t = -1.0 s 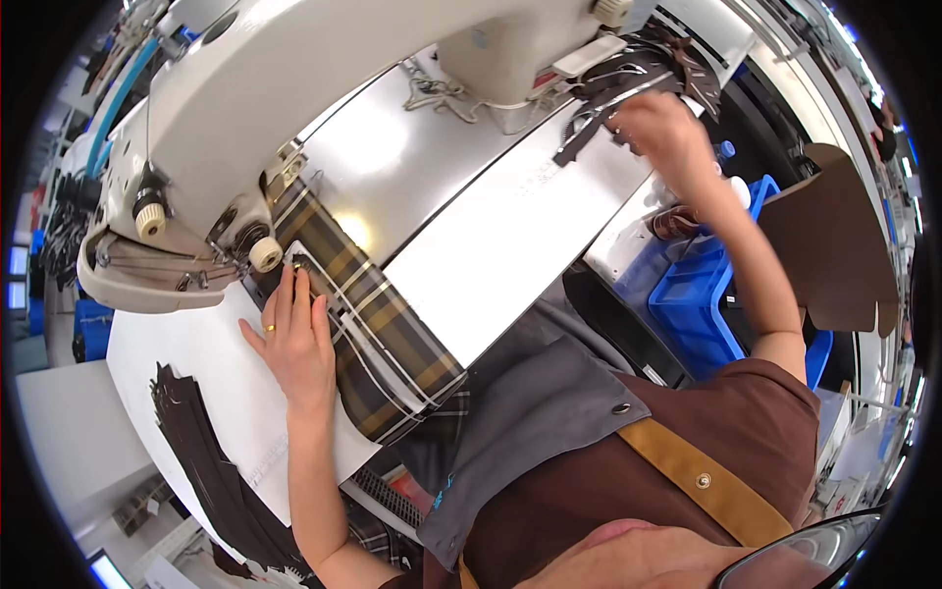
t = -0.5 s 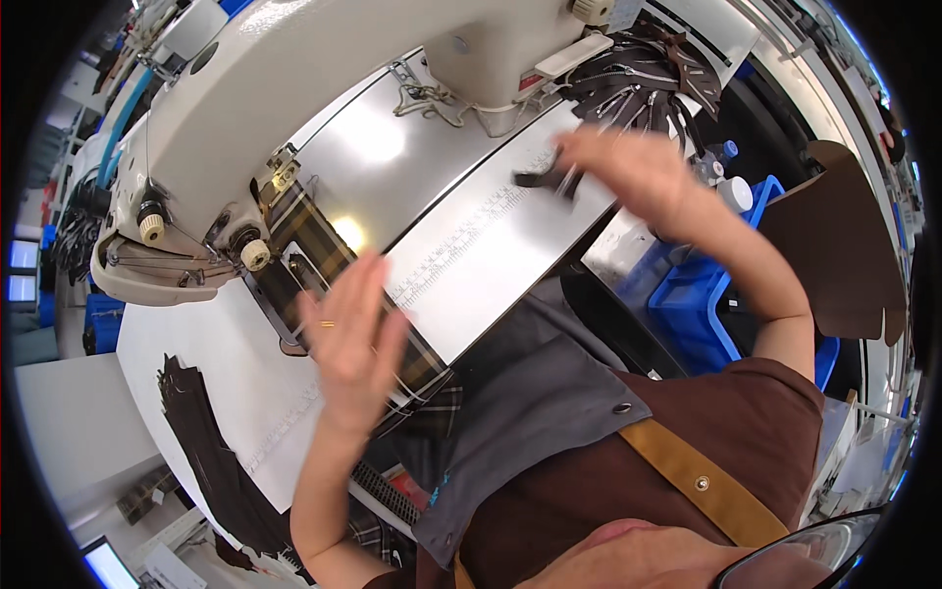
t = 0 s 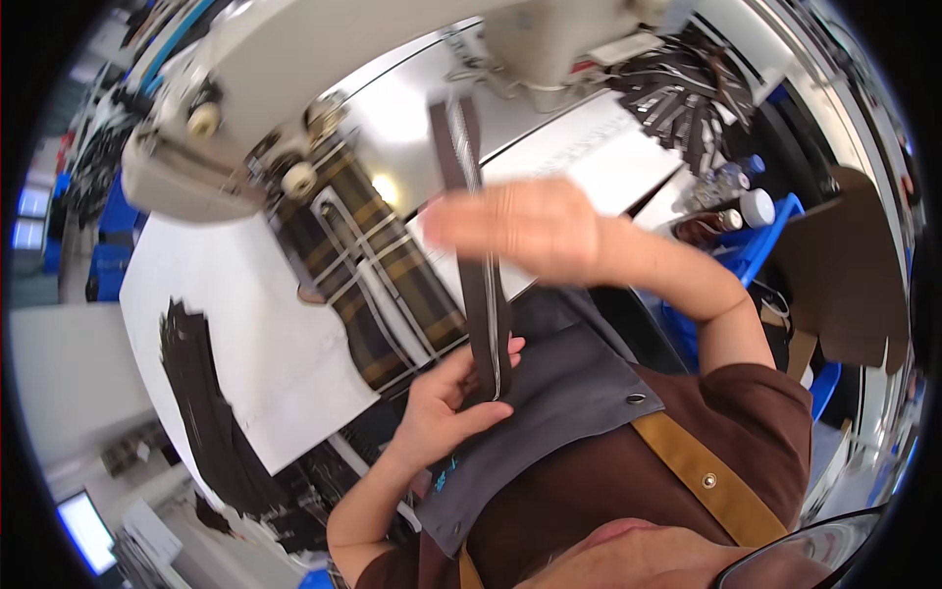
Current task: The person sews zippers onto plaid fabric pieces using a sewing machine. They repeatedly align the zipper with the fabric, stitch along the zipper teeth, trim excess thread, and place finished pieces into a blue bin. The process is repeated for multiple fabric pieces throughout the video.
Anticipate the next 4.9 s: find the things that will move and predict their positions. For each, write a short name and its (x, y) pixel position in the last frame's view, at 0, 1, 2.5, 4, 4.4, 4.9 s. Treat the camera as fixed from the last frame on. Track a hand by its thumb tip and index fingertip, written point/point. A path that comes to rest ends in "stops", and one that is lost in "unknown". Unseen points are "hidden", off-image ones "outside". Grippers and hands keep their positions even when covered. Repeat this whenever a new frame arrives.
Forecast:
brown zipper with metal teeth: (477, 250) (401, 268) (401, 268) (402, 269) stops
dark brown fabric strip: (210, 412) (210, 412) (210, 412) (324, 376) (334, 375) (350, 311)
left hand: (500, 374)/(510, 347) (343, 240)/(335, 219) (343, 243)/(345, 208) (295, 391)/(288, 353) (296, 358)/(291, 329) (327, 251)/(334, 220)
right hand: (476, 241)/(437, 230) (379, 209)/(351, 209) (379, 219)/(351, 200) (368, 224)/(347, 202) (375, 225)/(348, 203) (370, 232)/(348, 207)

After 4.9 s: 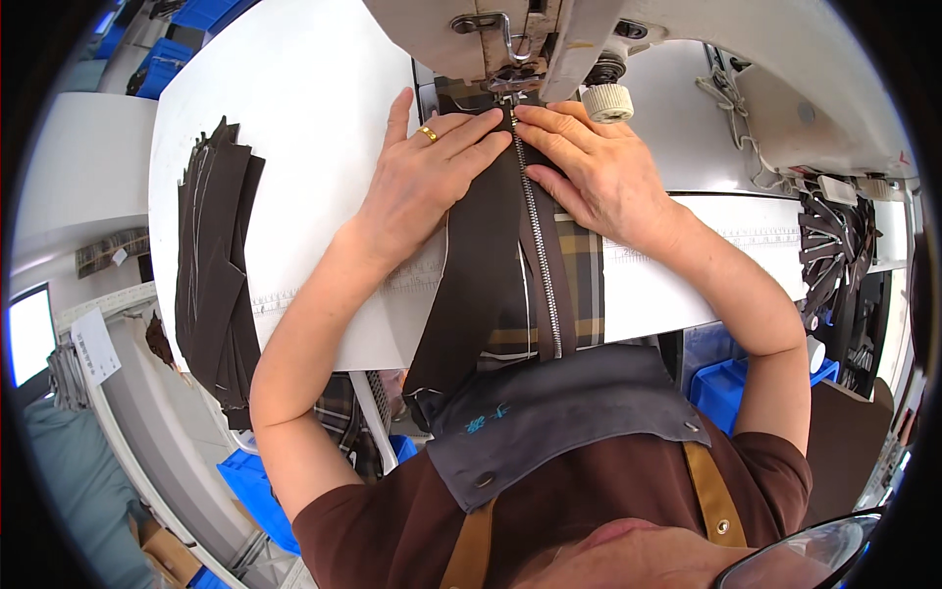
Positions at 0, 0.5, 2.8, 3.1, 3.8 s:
left hand: (471, 162)/(501, 133) (469, 172)/(500, 126) (506, 188)/(509, 125) (504, 187)/(513, 126) (478, 182)/(519, 127)

